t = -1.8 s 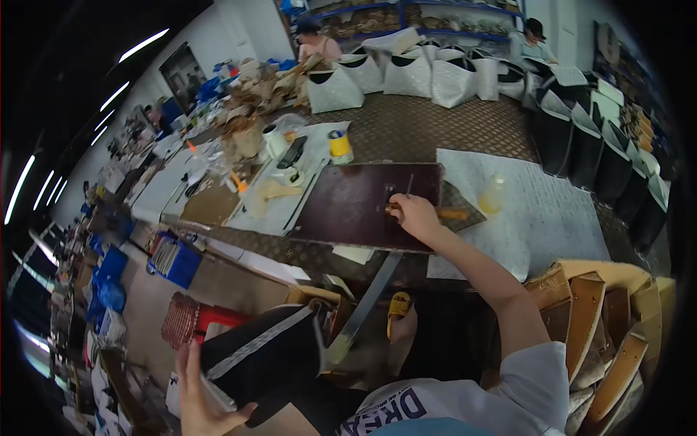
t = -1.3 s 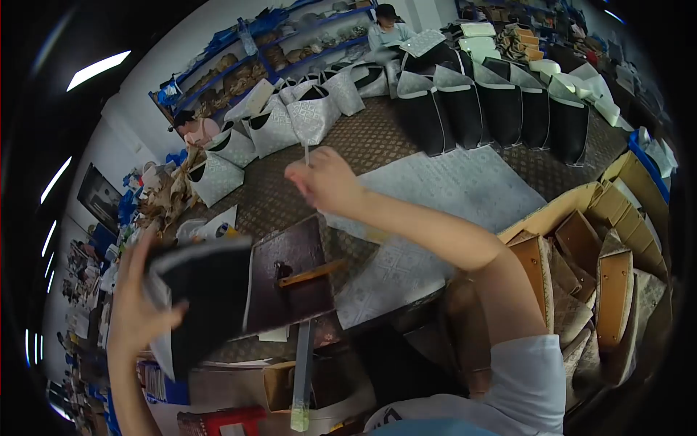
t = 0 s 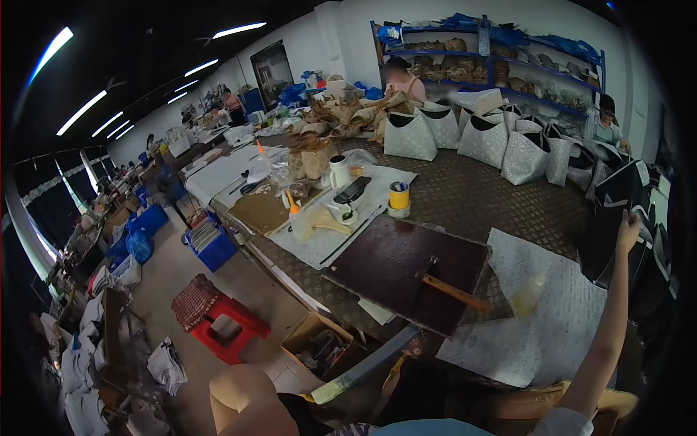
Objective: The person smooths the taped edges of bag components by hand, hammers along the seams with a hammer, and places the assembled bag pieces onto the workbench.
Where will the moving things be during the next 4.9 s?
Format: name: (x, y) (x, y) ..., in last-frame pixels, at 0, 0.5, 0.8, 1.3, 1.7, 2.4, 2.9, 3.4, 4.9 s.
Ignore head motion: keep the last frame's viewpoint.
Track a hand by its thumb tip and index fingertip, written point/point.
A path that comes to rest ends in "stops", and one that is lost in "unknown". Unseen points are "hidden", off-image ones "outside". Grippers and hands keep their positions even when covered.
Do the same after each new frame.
thin metal awl: hidden hidden (553, 114) (314, 355) (297, 385) (415, 344) (354, 372) (355, 361) (456, 303)
black bag shell with white trim: (610, 223) (568, 198) (371, 255) (227, 360) (222, 380) (354, 375) (347, 393) (345, 392) (363, 382)
right hand: (614, 221)/(617, 217) (605, 135)/(604, 128) (480, 82)/(474, 81) (291, 366)/(307, 370) (276, 390)/(275, 367) (407, 339)/(419, 322) (339, 382)/(337, 378) (345, 381)/(337, 373) (448, 292)/(442, 293)

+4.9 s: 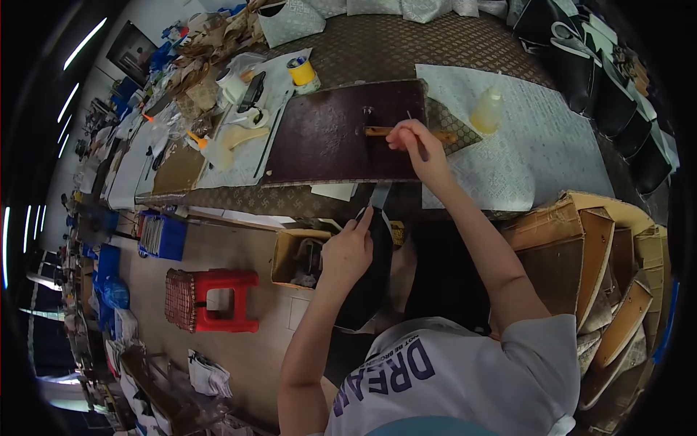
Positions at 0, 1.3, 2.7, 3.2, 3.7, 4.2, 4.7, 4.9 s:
wooden-handled hammer: (405, 134) (389, 212) (365, 230) (365, 236) (355, 264) (356, 258) (347, 260) (333, 284)
thin metal awl: (417, 137) (384, 198) hidden hidden hidden hidden (356, 273) (349, 294)
black bag shell with white trim: (365, 272) (360, 283) (352, 296) (347, 300) (338, 301) (335, 302) (332, 301) (332, 307)
left hand: (366, 235)/(367, 209) (358, 261)/(350, 254) (344, 292)/(338, 290) (337, 317)/(333, 307) (333, 310)/(326, 308) (334, 324)/(327, 313) (333, 323)/(321, 318) (338, 328)/(312, 319)
right hand: (403, 128)/(396, 133) (368, 230)/(376, 218) (357, 251)/(356, 241) (355, 257)/(363, 249) (339, 281)/(338, 267) (351, 273)/(356, 266) (339, 282)/(333, 272) (334, 298)/(328, 290)

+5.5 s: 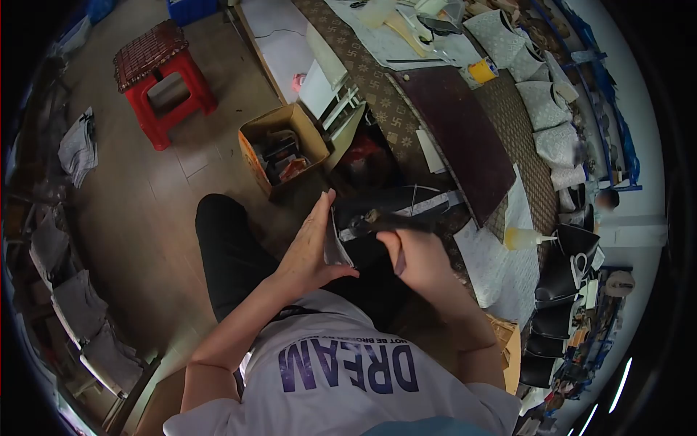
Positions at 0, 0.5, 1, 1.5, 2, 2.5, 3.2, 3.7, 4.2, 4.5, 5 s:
wooden-handled hammer: (394, 223) (462, 199) (475, 203) (404, 238) (417, 228) (482, 227) (500, 191) stops
thin metal awl: (404, 245) (469, 219) (483, 223) (415, 257) (428, 253) (493, 209) (433, 206) (420, 208) (468, 207) (486, 219) (466, 201)
black bag shell with white trim: (376, 231) (387, 227) (399, 223) (387, 223) (386, 227) (366, 213) (397, 238) (390, 233) (411, 242) (420, 242) (413, 237)
left hand: (352, 274)/(325, 189) (353, 277)/(352, 205) (358, 277)/(378, 230) (359, 275)/(349, 200) (327, 235)/(303, 179) (326, 212)/(345, 223) (360, 275)/(371, 242) (365, 253)/(374, 238) (394, 238)/(416, 220) (422, 223)/(442, 206) (423, 224)/(435, 210)
right hand: (379, 234)/(380, 220) (457, 203)/(461, 204) (471, 207)/(474, 201) (400, 241)/(401, 225) (409, 237)/(413, 222) (478, 200)/(481, 201) (400, 237)/(413, 217) (391, 225)/(397, 221) (463, 194)/(436, 177) (503, 215)/(483, 209) (492, 185)/(469, 201)

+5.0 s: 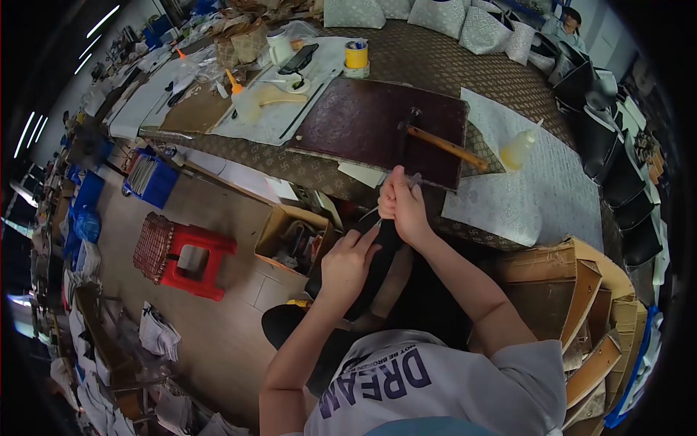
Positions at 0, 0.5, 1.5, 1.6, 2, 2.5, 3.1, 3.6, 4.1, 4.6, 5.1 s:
wooden-handled hammer: (441, 143) (441, 143) (441, 143) (441, 143) (438, 139) (442, 151) (426, 182) (400, 202) (377, 246) (396, 247) (376, 225)
thin metal awl: (390, 201) (442, 146) (387, 174) (386, 175) (440, 130) (448, 156) (438, 188) (414, 222) (395, 258) (397, 269) (391, 248)
black bag shell with white trim: (368, 267) (363, 270) (363, 269) (366, 270) (376, 255) (376, 261) (370, 261) (368, 270) (366, 271) (373, 268) (377, 265)
left hand: (376, 246)/(376, 229) (384, 230)/(387, 212) (382, 227)/(395, 203) (389, 225)/(394, 203) (386, 228)/(395, 200) (384, 237)/(390, 211) (376, 251)/(377, 234) (371, 254)/(365, 243) (356, 275)/(353, 266) (342, 290)/(340, 282) (332, 299)/(330, 284)
right hand: (399, 166)/(394, 197) (464, 124)/(440, 144) (392, 197)/(389, 195) (392, 197)/(390, 194) (431, 128)/(432, 127) (431, 149)/(430, 146) (417, 188)/(423, 183) (397, 224)/(399, 207) (385, 250)/(387, 237) (367, 262)/(369, 245) (368, 247)/(369, 230)

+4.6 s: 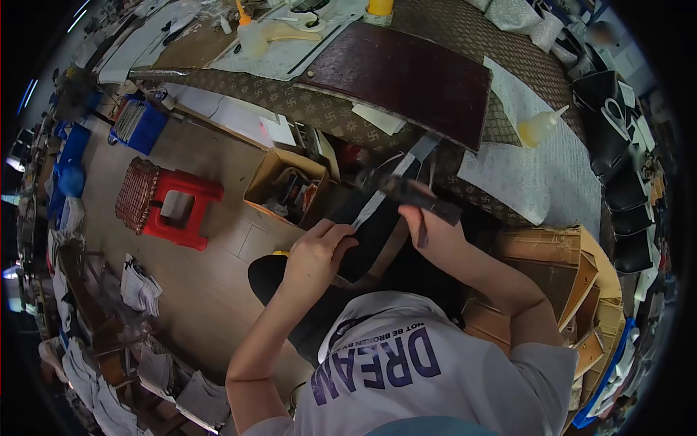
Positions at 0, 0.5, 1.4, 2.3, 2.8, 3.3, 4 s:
wooden-handled hammer: (419, 199) (400, 173) (371, 215) (465, 112) (462, 160) (458, 109) (458, 109)
thin metal awl: (423, 223) (417, 200) (372, 229) (471, 147) (459, 125) (577, 149) (633, 172)
black bag shell with white trim: (370, 223) (375, 221) (399, 217) (370, 214) (346, 205) (240, 155) (647, 112)
left hand: (352, 243)/(351, 233) (340, 252)/(339, 234) (360, 278)/(285, 225) (366, 280)/(304, 222) (345, 272)/(295, 215) (399, 186)/outside unknown
right hand: (390, 212)/(392, 193) (390, 196)/(393, 176) (352, 232)/(337, 217) (453, 125)/(458, 116) (437, 140)/(440, 129) (506, 82)/(510, 71) (624, 157)/(634, 161)

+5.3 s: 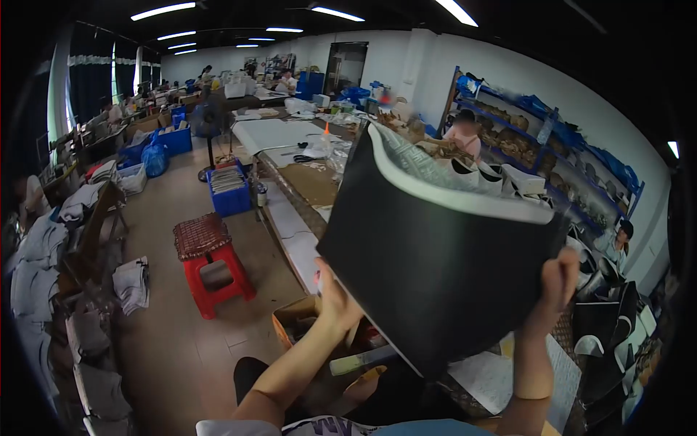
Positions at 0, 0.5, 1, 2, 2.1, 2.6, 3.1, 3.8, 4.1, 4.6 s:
wooden-handled hammer: (457, 318) (457, 318) (457, 318) (457, 318) (457, 318) (457, 318) (457, 318) (459, 321) (460, 311) (447, 342)
thin metal awl: hidden (389, 355) (405, 346) (402, 331) (407, 333) (359, 344) (457, 311) (462, 298) (464, 303) (447, 325)
black bag shell with white trim: (436, 262) (246, 340) (361, 370) (363, 364) (361, 369) (378, 364) (375, 362) (368, 368) (366, 369) (372, 371)
left hand: (313, 256)/(365, 246) (183, 321)/(192, 298) (358, 399)/(347, 357) (340, 369)/(336, 362) (339, 368)/(337, 361) (340, 363)/(337, 359) (355, 366)/(364, 355) (407, 344)/(416, 335) (406, 344)/(417, 333) (401, 349)/(407, 338)
right hand: (548, 261)/(548, 263) (369, 351)/(372, 334) (383, 351)/(383, 337) (402, 323)/(394, 316) (414, 316)/(393, 334) (359, 324)/(354, 346) (481, 297)/(459, 305) (442, 303)/(449, 299) (449, 303)/(453, 300) (435, 326)/(439, 327)

